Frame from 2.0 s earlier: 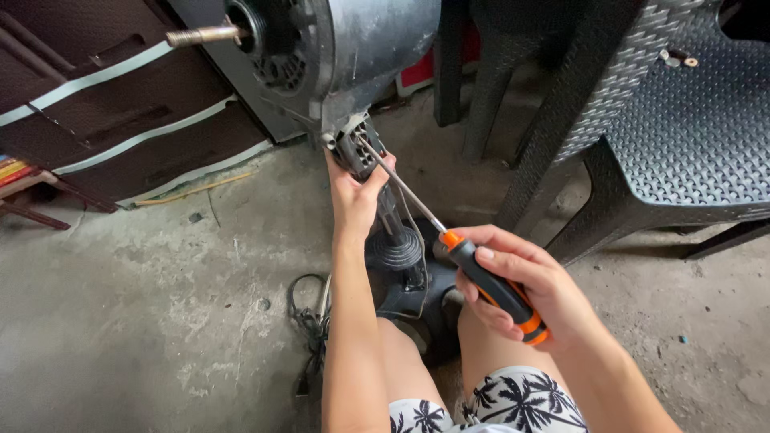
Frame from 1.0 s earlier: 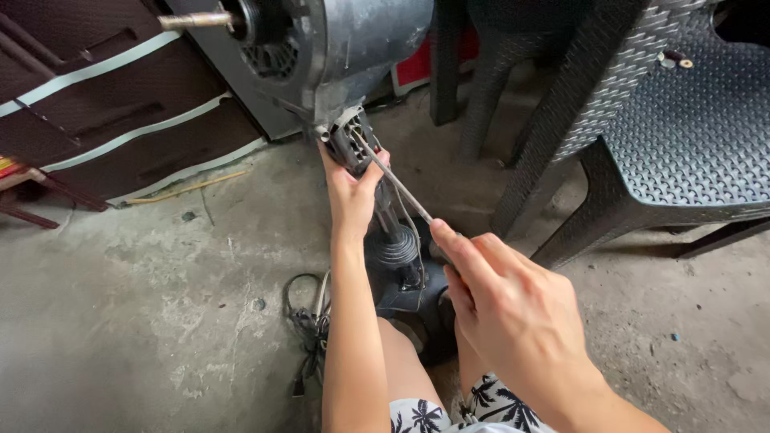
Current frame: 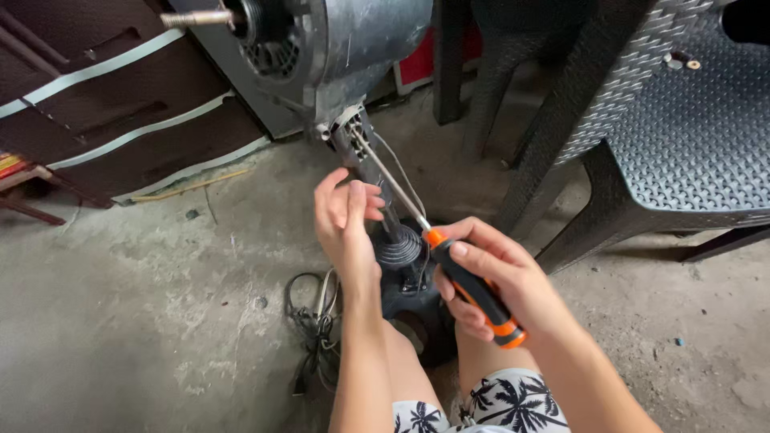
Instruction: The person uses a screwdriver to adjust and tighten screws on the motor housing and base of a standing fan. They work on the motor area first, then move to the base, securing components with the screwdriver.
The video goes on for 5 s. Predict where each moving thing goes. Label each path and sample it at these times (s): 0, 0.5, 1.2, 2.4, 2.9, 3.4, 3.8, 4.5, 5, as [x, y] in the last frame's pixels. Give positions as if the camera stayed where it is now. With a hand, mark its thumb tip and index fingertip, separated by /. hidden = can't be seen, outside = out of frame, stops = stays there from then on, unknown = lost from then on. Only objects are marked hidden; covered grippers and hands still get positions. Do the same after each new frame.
orange and black screwdriver: [436, 238] [439, 219] [415, 233] [428, 218] [424, 212] [434, 215] [447, 203] [431, 208] [436, 194]
left hand: [356, 181]/[344, 168] [391, 173]/[402, 164] [377, 184]/[393, 170] [380, 172]/[386, 168] [374, 166]/[385, 155] [381, 154]/[398, 148] [389, 153]/[399, 147] [375, 151]/[378, 157] [374, 143]/[383, 134]
right hand: [464, 246]/[442, 241] [474, 238]/[457, 227] [432, 273]/[427, 264] [475, 221]/[474, 262] [448, 239]/[435, 221] [473, 244]/[445, 201] [485, 233]/[462, 215] [469, 237]/[445, 232] [471, 246]/[466, 185]

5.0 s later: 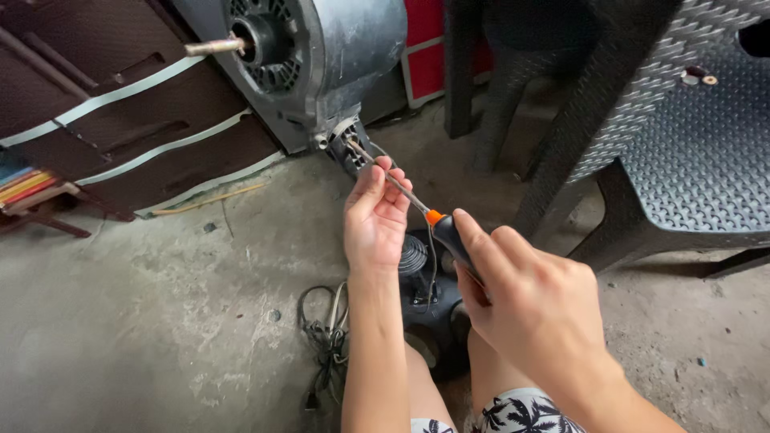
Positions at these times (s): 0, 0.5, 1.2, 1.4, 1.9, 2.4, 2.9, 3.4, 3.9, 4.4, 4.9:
orange and black screwdriver: [433, 218] [427, 214] [438, 204] [439, 197] [444, 219] [439, 220] [454, 193] [448, 205] [448, 213] [448, 209] [442, 210]
right hand: [466, 270]/[460, 211] [450, 262]/[441, 203] [485, 256]/[456, 202] [495, 250]/[443, 197] [480, 242]/[468, 204] [480, 267]/[447, 222] [504, 232]/[460, 182] [492, 252]/[492, 209] [482, 234]/[475, 224] [480, 248]/[474, 208] [503, 262]/[457, 210]

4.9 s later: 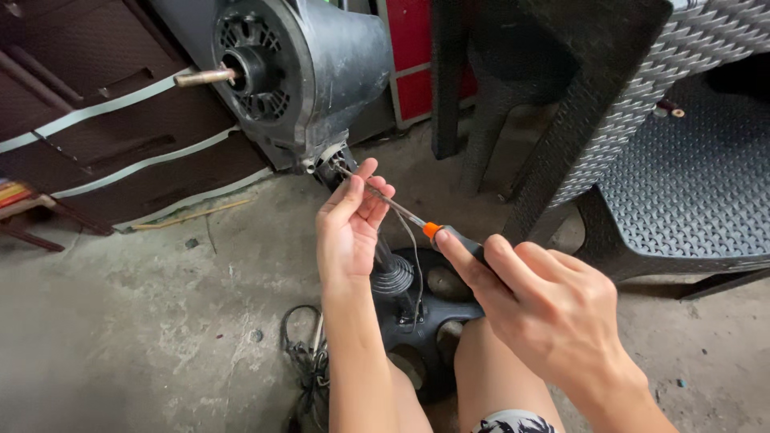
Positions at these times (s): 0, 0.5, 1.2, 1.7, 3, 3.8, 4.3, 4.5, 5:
orange and black screwdriver: [432, 230] [436, 233] [448, 229] [460, 214] [449, 263] [455, 242] [463, 235] [463, 230] [465, 225]
dark grey standing fan without blades: [340, 176] [340, 176] [340, 176] [340, 176] [354, 187] stops
left hand: [356, 179]/[371, 167] [370, 174]/[379, 177] [374, 181]/[389, 178] [369, 180]/[380, 175] [336, 188]/[317, 161] [334, 189]/[318, 171] [333, 186]/[316, 166] stops
right hand: [491, 283]/[446, 231] [477, 263]/[466, 236] [494, 257]/[489, 235] [522, 248]/[515, 223] [508, 282]/[495, 313] [499, 286]/[515, 249] [539, 258]/[550, 261] [531, 261]/[533, 244] [517, 260]/[517, 243]

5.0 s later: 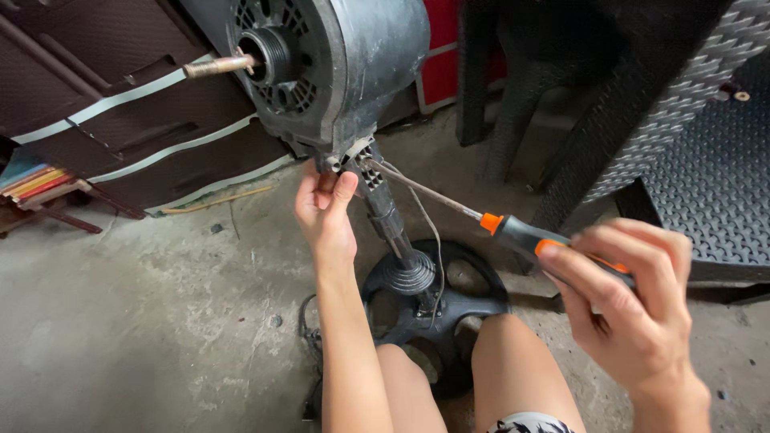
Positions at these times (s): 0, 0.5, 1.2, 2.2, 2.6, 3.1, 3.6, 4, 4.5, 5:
orange and black screwdriver: [490, 223] [482, 228] [469, 246] [471, 237] [470, 257] [469, 261] [473, 266] [473, 263] [480, 244] [469, 247]
left hand: [350, 175]/[331, 150] [347, 175]/[330, 152] [350, 171]/[333, 152] [348, 171]/[331, 146] [346, 171]/[323, 148] [354, 176]/[336, 152] [360, 175]/[336, 148] [361, 175]/[338, 148] [360, 176]/[338, 150] [376, 202]/[387, 204]
right hand: [546, 262]/[548, 245] [524, 262]/[524, 217] [494, 290]/[506, 259] [504, 269]/[501, 225] [490, 300]/[482, 246] [492, 305]/[484, 253] [491, 301]/[483, 258] [494, 302]/[486, 258] [499, 279]/[482, 221] [516, 294]/[505, 254]

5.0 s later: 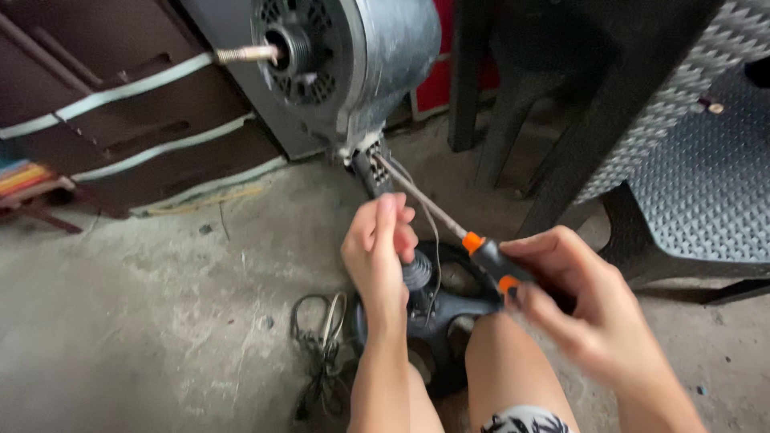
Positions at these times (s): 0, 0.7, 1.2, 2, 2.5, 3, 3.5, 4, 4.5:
orange and black screwdriver: [472, 243] [470, 229] [473, 216] [457, 241] [465, 229] [463, 253] [447, 258] [446, 245] [466, 229]
left hand: [381, 200]/[391, 203] [386, 173]/[396, 166] [384, 169]/[392, 163] [381, 170]/[384, 181] [381, 168]/[392, 162] [396, 177]/[398, 183] [384, 175]/[384, 189] [380, 177]/[384, 184] [389, 173]/[392, 185]
right hand: [518, 288]/[507, 250] [515, 282]/[511, 218] [546, 269]/[514, 245] [511, 268]/[503, 266] [501, 267]/[493, 255] [502, 279]/[493, 265] [495, 274]/[478, 283] [462, 279]/[470, 258] [492, 263]/[504, 234]

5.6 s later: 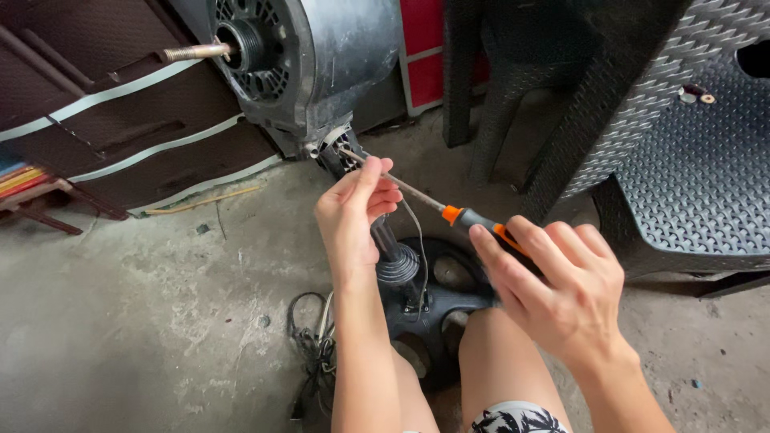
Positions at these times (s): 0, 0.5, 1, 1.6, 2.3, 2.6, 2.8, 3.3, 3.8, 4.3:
orange and black screwdriver: [451, 214] [456, 227] [461, 214] [451, 206] [466, 285] [468, 287] [428, 305] [434, 317] [440, 304] [416, 289]
dark grey standing fan without blades: [345, 162] [345, 162] [345, 162] [345, 162] [347, 184] [357, 195] [334, 192] [354, 199] [352, 198] [340, 187]
left hand: [369, 162]/[383, 165] [375, 168]/[388, 171] [377, 169]/[385, 165] [357, 174]/[371, 156] [343, 173]/[313, 140] [390, 167]/[374, 138] [394, 160]/[345, 161] [411, 157]/[358, 164] [393, 150]/[353, 162] [378, 145]/[342, 165]
right hand: [491, 256]/[475, 227] [492, 265]/[500, 227] [504, 255]/[484, 232] [515, 247]/[503, 241] [451, 318]/[456, 317] [460, 321]/[460, 323] [446, 344]/[444, 307] [446, 361]/[447, 307] [457, 353]/[457, 303] [431, 323]/[430, 268]

